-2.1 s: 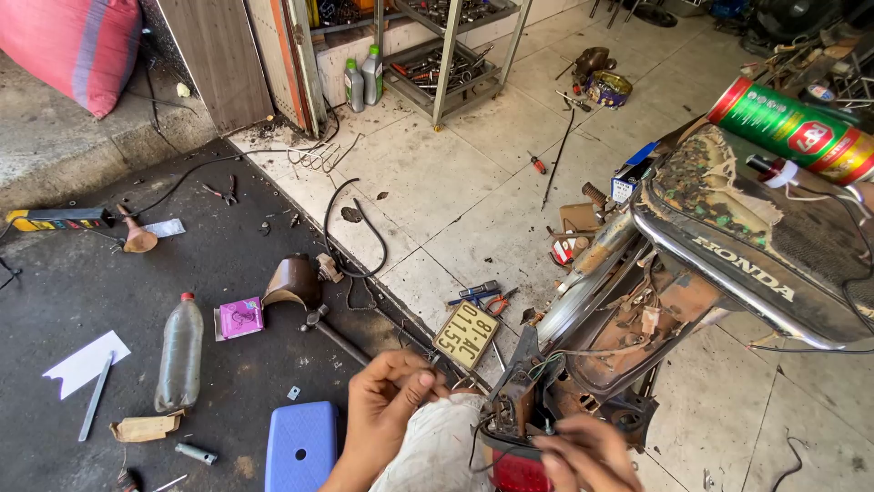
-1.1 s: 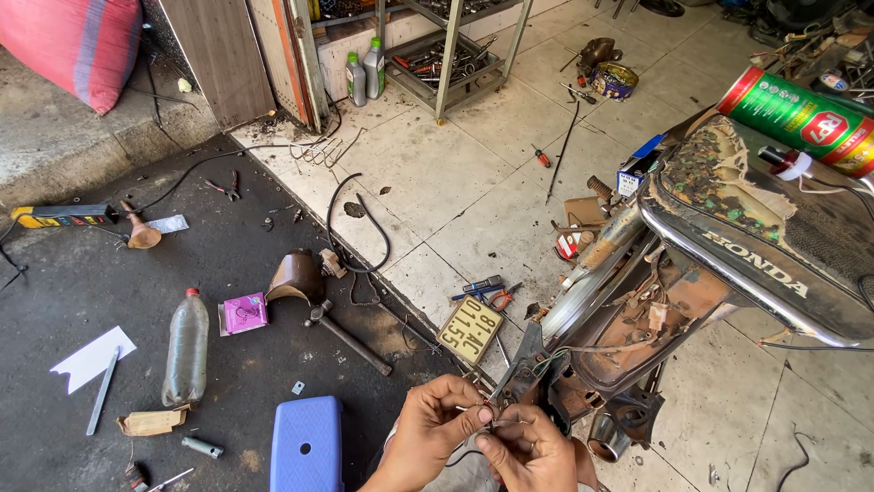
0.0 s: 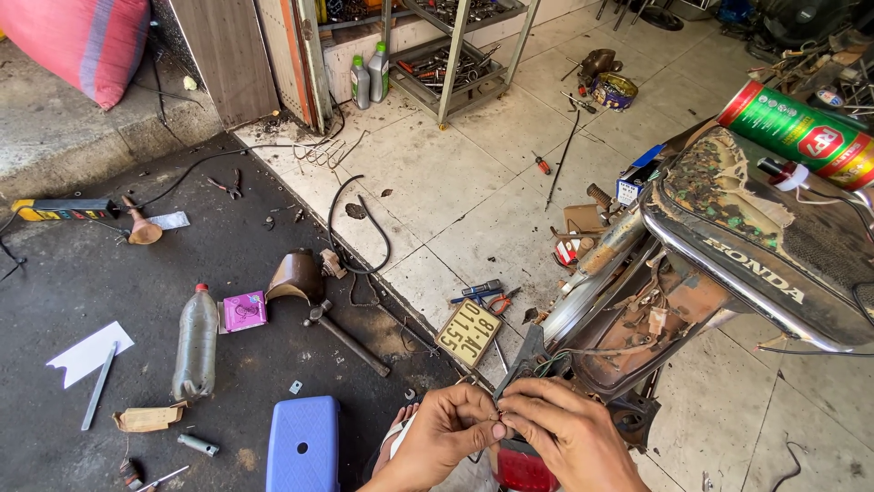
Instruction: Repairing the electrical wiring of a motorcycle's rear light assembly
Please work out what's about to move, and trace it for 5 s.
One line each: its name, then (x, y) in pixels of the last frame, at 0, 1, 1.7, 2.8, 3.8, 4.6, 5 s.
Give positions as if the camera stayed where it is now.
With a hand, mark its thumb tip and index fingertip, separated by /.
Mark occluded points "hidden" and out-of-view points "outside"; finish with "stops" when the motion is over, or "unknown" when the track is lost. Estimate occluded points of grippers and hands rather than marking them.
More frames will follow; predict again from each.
thin electrical wires with stripped ends: (497, 414) (500, 417) (497, 414) (499, 409) (497, 429) (498, 439) (492, 432)
left hand: (501, 433)/(492, 427) (497, 445)/(496, 419) (501, 428)/(498, 440) (492, 415)/(492, 422) (492, 441)/(500, 430) (487, 454)/(499, 442) (493, 447)/(499, 451)
right hand: (513, 425)/(507, 407) (520, 419)/(522, 413) (514, 423)/(519, 419) (512, 421)/(514, 413) (524, 440)/(526, 432) (536, 451)/(529, 438) (544, 474)/(532, 454)

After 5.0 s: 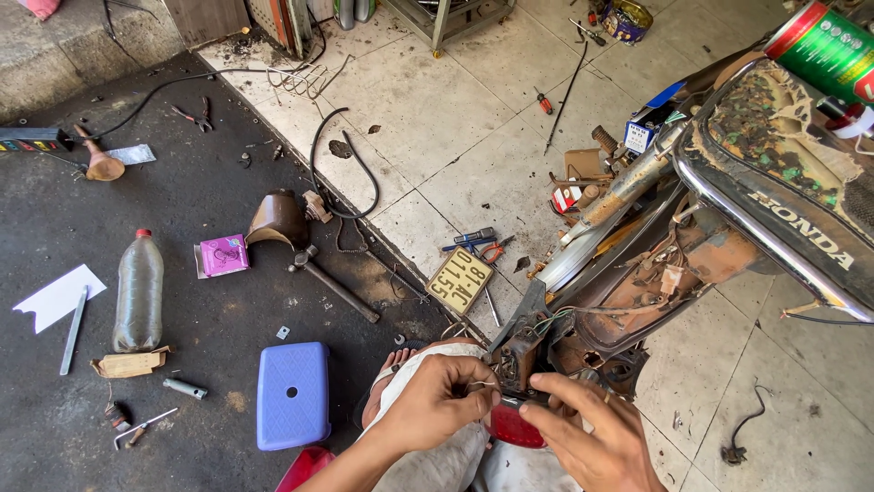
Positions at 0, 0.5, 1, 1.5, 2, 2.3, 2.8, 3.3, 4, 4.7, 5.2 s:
thin electrical wires with stripped ends: (489, 387) (497, 394) (503, 403) (513, 414) stops
left hand: (490, 402)/(495, 406) (494, 410)/(503, 412) (499, 416)/(505, 418) (502, 419)/(506, 419) (501, 424)/(512, 426) (500, 423)/(509, 426) (504, 427)/(511, 431) (503, 428)/(512, 433) (504, 429)/(509, 433) (508, 421)/(509, 425) (510, 420)/(511, 421)
right hand: (540, 430)/(531, 413) (531, 419)/(524, 409) (529, 422)/(526, 408) (523, 436)/(533, 401) (533, 433)/(526, 422) (534, 448)/(531, 416) (539, 435)/(533, 430) (544, 424)/(535, 410) (531, 426)/(527, 427) (529, 429)/(549, 411) (530, 431)/(542, 420)

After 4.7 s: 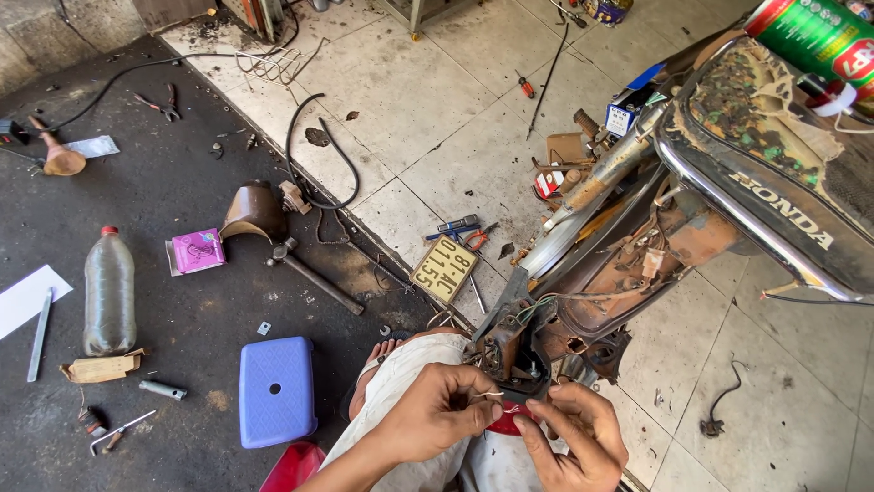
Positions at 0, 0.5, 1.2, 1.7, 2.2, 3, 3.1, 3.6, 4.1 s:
left hand: (495, 414)/(496, 419) (497, 414)/(498, 414) (495, 426)/(502, 429) (499, 429)/(500, 439) (488, 421)/(496, 421) (490, 430)/(502, 423) (493, 431)/(506, 423) (492, 426)/(494, 429) (491, 418)/(492, 418)
right hand: (517, 421)/(537, 402) (518, 423)/(530, 412) (535, 435)/(544, 428) (525, 430)/(529, 425) (514, 423)/(515, 418) (509, 429)/(511, 423) (516, 419)/(508, 426) (510, 426)/(513, 416) (519, 428)/(513, 411)

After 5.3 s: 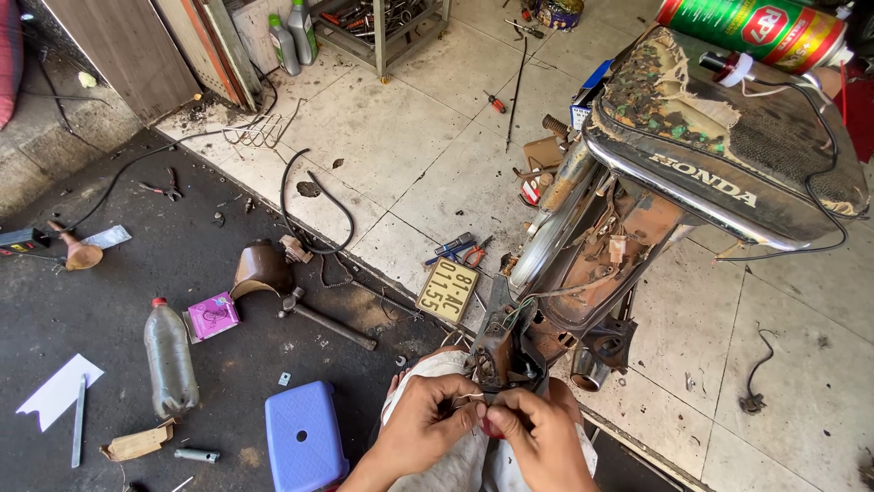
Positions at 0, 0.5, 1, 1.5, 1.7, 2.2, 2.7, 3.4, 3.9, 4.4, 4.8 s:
thin electrical wires with stripped ends: (475, 399) (472, 391) (482, 397) (490, 406) (491, 402) (494, 416) (492, 421) (484, 418) (488, 415) (487, 419) (487, 423)
left hand: (476, 413)/(478, 419) (482, 400)/(481, 405) (481, 394)/(481, 400) (485, 430)/(497, 427) (492, 432)/(491, 406) (493, 431)/(491, 446) (488, 437)/(493, 442) (483, 431)/(489, 425) (486, 428)/(488, 424) (488, 433)/(490, 428) (483, 440)/(490, 433)
right hand: (491, 415)/(494, 419) (492, 434)/(487, 423) (497, 412)/(504, 398) (521, 406)/(513, 383) (514, 412)/(512, 379) (512, 420)/(514, 397) (515, 430)/(514, 392) (513, 430)/(515, 385) (525, 438)/(553, 377) (520, 425)/(517, 419) (525, 432)/(521, 421)

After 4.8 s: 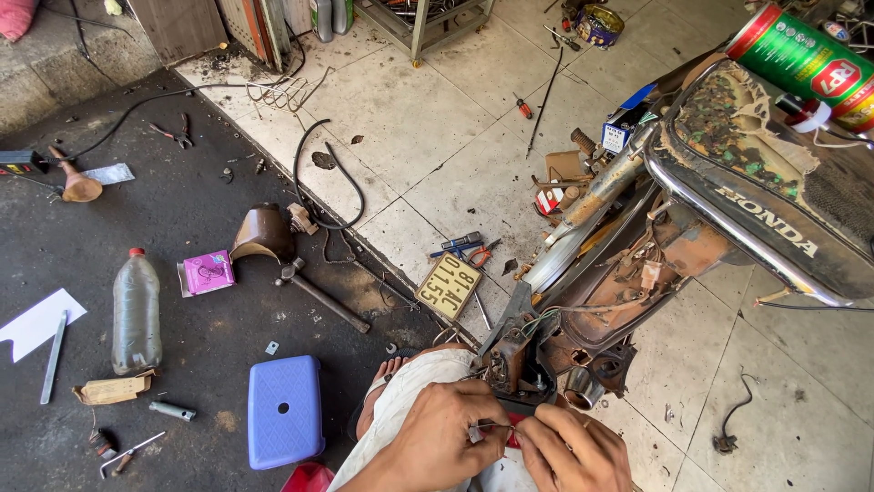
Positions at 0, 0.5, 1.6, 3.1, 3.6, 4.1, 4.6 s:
thin electrical wires with stripped ends: (496, 425) (495, 426) (495, 444) (496, 431) stops
left hand: (493, 442)/(501, 436) (492, 441)/(500, 435) (505, 458)/(505, 459) (489, 442)/(492, 438) stops
right hand: (530, 438)/(528, 428) (521, 442)/(522, 421) (531, 438)/(519, 448) (519, 450)/(526, 443) (510, 459)/(527, 436) (512, 450)/(518, 437) (523, 447)/(520, 438)

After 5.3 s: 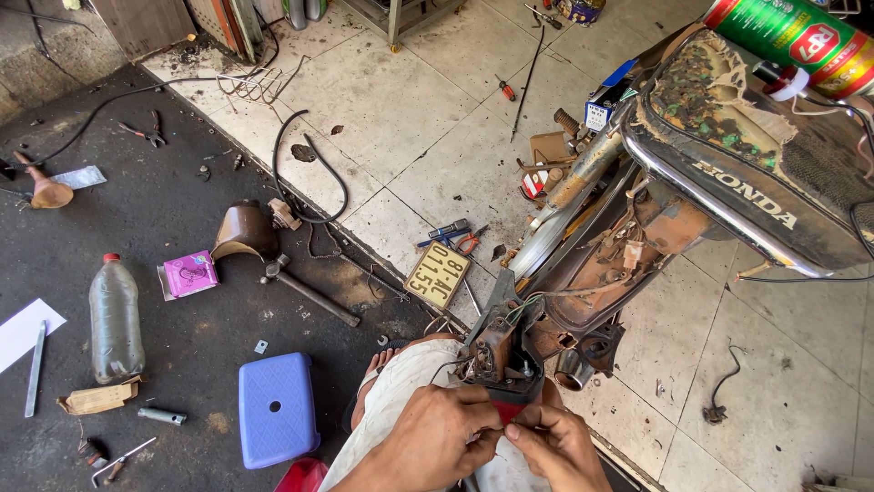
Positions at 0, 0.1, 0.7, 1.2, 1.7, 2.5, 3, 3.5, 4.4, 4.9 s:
right hand: (513, 434)/(516, 438) (527, 430)/(516, 437) (517, 434)/(520, 434) (518, 433)/(520, 410) (525, 423)/(513, 436) (514, 438)/(515, 442) (515, 441)/(514, 433) (527, 440)/(535, 424) (517, 427)/(521, 412) (517, 435)/(516, 433)

